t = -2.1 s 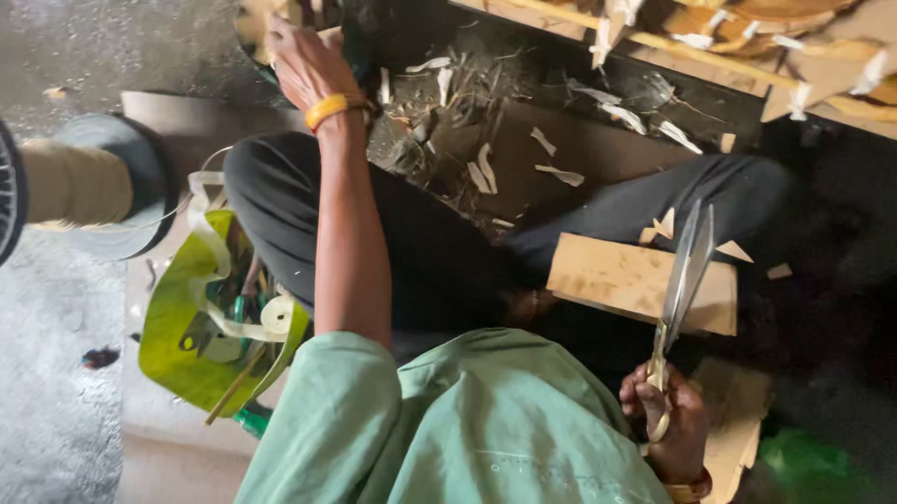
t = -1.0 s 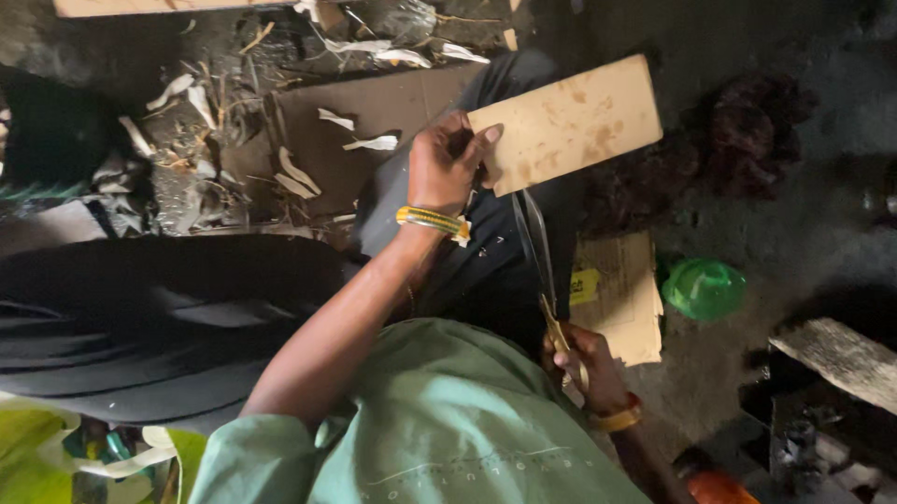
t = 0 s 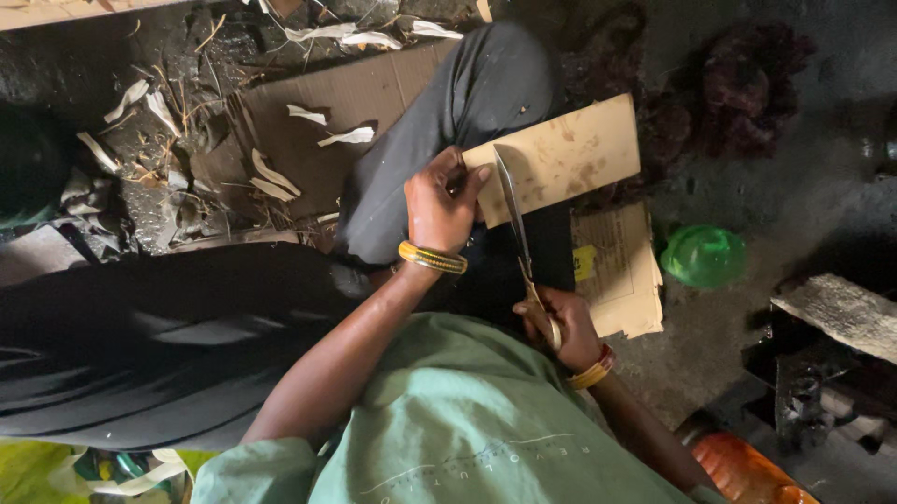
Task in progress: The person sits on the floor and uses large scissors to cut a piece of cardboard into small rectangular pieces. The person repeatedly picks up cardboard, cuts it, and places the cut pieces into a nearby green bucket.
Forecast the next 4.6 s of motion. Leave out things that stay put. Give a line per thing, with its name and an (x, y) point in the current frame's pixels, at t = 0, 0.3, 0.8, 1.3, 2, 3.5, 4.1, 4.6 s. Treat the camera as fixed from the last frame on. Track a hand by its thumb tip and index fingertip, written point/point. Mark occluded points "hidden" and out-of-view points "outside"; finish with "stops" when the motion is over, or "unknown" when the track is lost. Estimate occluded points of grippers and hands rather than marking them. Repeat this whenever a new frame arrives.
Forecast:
large brass-handled scissors: (523, 255) (523, 249) (491, 245) (441, 255) (479, 239) (518, 234) (615, 183) (559, 234)
stained folded cardboard sheet: (554, 160) (562, 179) (527, 178) (455, 189) (450, 178) stops
narrow cardboard strip: hidden hidden hidden hidden (366, 207) (486, 238) (511, 252) (513, 275)
left hand: (485, 169)/(469, 180) (494, 191)/(481, 198) (458, 198)/(446, 210) (386, 215)/(376, 232) (354, 188)/(361, 210) (486, 203)/(482, 195) (490, 240)/(504, 241) (507, 276)/(513, 258)
right hand: (523, 306)/(524, 318) (526, 305)/(522, 312) (496, 300)/(497, 307) (459, 303)/(474, 315) (486, 309)/(493, 304) (511, 287)/(510, 294) (532, 252)/(558, 243) (533, 270)/(557, 265)

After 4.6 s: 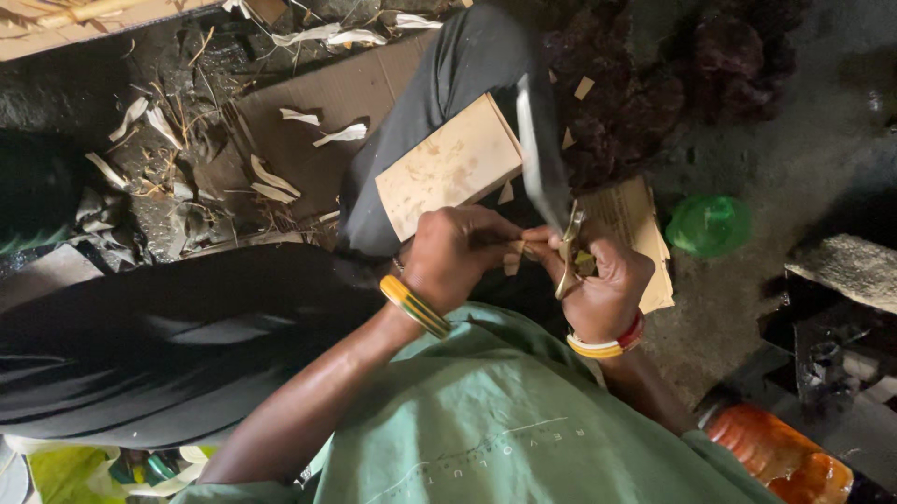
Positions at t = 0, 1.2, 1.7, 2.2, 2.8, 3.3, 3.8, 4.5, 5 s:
large brass-handled scissors: (558, 207) (521, 230) (520, 219) (522, 214) (601, 176) (518, 163) (496, 184) (565, 277) (550, 217)
narrow cardboard strip: (516, 252) (480, 145) (490, 163) (497, 184) (477, 204) (478, 236) (492, 253) (485, 233) (458, 66)
left hand: (509, 254)/(515, 235) (478, 149)/(478, 132) (482, 167)/(487, 147) (486, 178)/(496, 158) (445, 181)/(467, 178) (467, 222)/(475, 150) (494, 254)/(486, 143) (478, 236)/(490, 231) (469, 123)/(456, 83)
right hand: (535, 245)/(558, 239) (534, 281)/(526, 290) (525, 269)/(521, 280) (518, 262)/(514, 279) (553, 245)/(574, 234) (500, 237)/(529, 220) (505, 251)/(510, 227) (513, 253)/(536, 242) (568, 276)/(547, 278)

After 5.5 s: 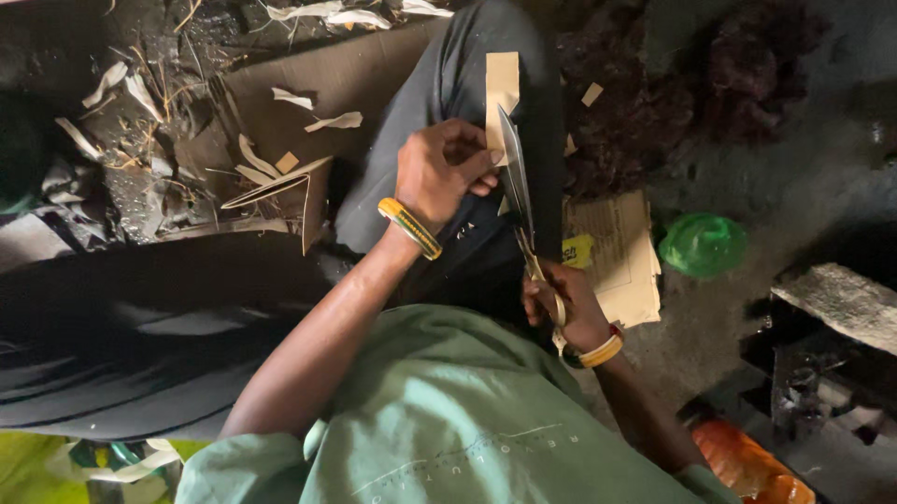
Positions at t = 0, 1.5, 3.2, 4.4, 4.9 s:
large brass-handled scissors: (523, 227) (507, 225) (550, 170) (632, 158) hidden
stained folded cardboard sheet: (287, 193) (287, 193) (287, 193) (483, 145) (465, 94)
narrow cardboard strip: (502, 109) (479, 135) hidden hidden hidden
left hand: (497, 150)/(489, 142) (491, 179)/(487, 183) unknown
right hand: (528, 283)/(526, 288) (520, 282)/(496, 291) (518, 240)/(530, 233) (538, 238)/(557, 227) unknown

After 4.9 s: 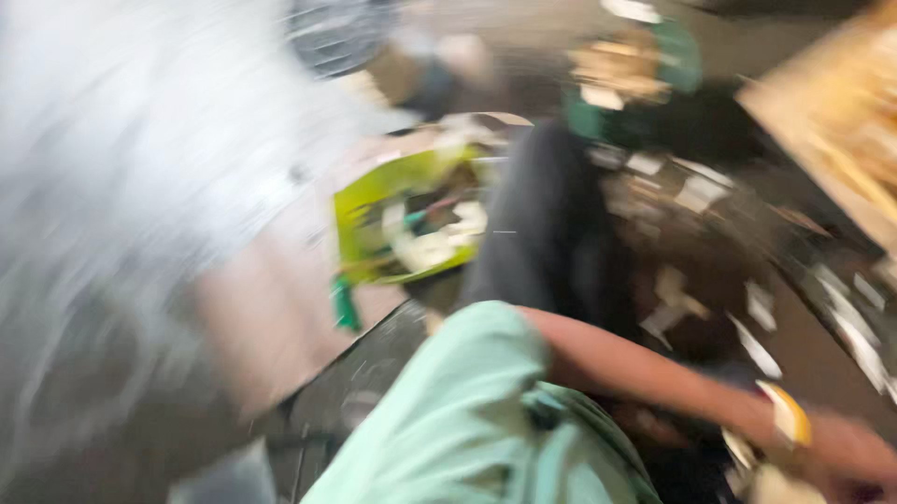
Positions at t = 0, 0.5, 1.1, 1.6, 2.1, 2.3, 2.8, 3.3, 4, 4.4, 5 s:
left hand: outside outside/(894, 432) outside outside outside outside outside outside outside outside outside

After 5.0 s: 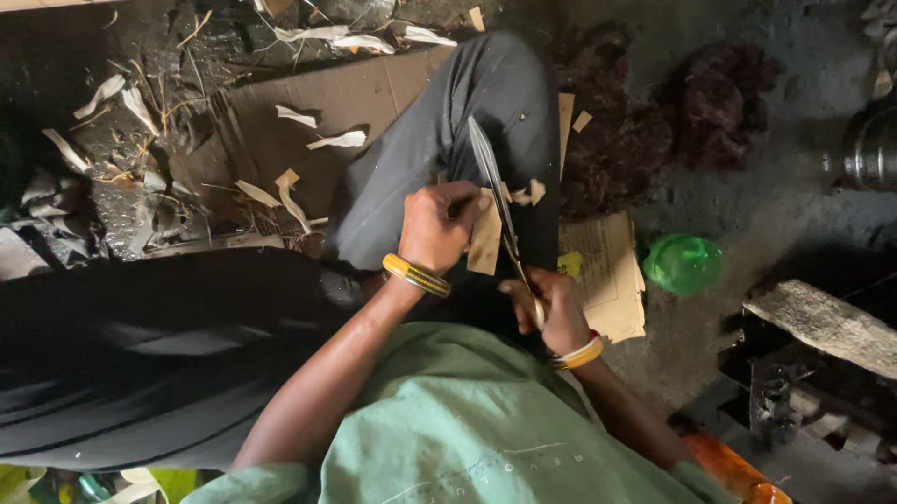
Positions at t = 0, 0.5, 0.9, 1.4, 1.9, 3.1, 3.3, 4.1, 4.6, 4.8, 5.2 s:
large brass-handled scissors: (510, 235) (583, 179) (534, 257) (526, 233) (522, 252) (518, 230) (520, 229) (619, 183) (557, 222) (564, 229) (547, 216)
narrow cardboard strip: (485, 232) (503, 252) (505, 261) (506, 271) (482, 155) (511, 185) (513, 201) (501, 229) (495, 244) (495, 257) (498, 272)
left hand: (483, 200)/(481, 201) (492, 238)/(489, 230) (490, 261)/(496, 257) (503, 273)/(500, 268) (464, 152)/(455, 141) (493, 183)/(497, 173) (496, 198)/(499, 187) (481, 225)/(492, 205) (477, 225)/(476, 209) (478, 241)/(473, 193) (488, 257)/(476, 184)
right hand: (509, 288)/(505, 296) (521, 248)/(544, 238) (529, 262)/(548, 262) (519, 266)/(531, 257) (525, 313)/(527, 310) (514, 284)/(511, 301) (518, 284)/(515, 301) (528, 252)/(563, 238) (501, 256)/(538, 246) (503, 275)/(539, 245) (513, 281)/(531, 251)

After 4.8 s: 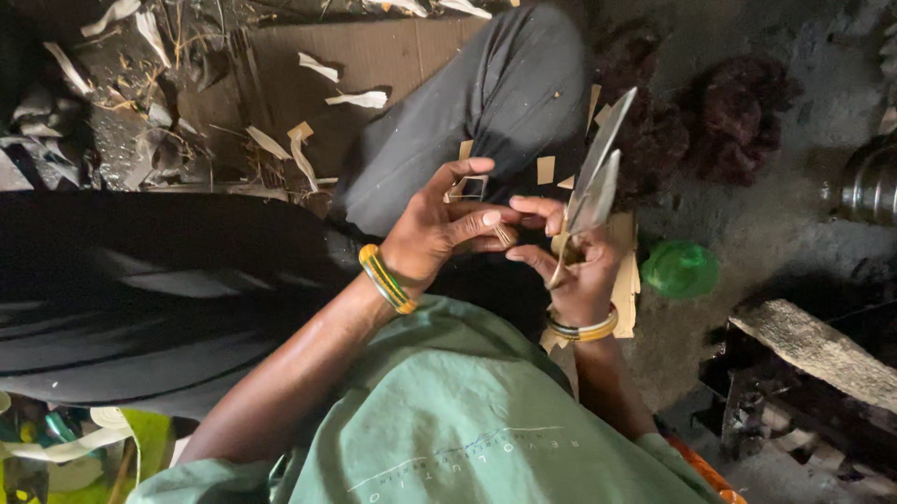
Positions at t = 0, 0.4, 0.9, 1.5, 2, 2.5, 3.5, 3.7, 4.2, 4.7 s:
large brass-handled scissors: (577, 213) (562, 199) (520, 201) (569, 229) (586, 199) (532, 222) (524, 218) (524, 213) (525, 217) (517, 213)
narrow cardboard strip: (505, 234) (505, 249) (509, 262) (499, 235) (512, 115) (530, 111) (536, 131) (533, 131) (513, 136) (507, 132)
left hand: (492, 215)/(490, 168) (500, 231)/(494, 160) (500, 257)/(495, 165) (489, 234)/(491, 206) (497, 172)/(497, 137) (516, 154)/(506, 137) (510, 177)/(515, 180) (516, 175)/(516, 182) (520, 181)/(504, 189) (517, 176)/(507, 185)
right hand: (511, 252)/(550, 226) (520, 260)/(541, 233) (511, 264)/(512, 244) (511, 254)/(537, 247) (565, 278)/(550, 261) (532, 284)/(525, 291) (523, 274)/(522, 288) (528, 277)/(521, 286) (532, 277)/(504, 285) (511, 266)/(503, 284)

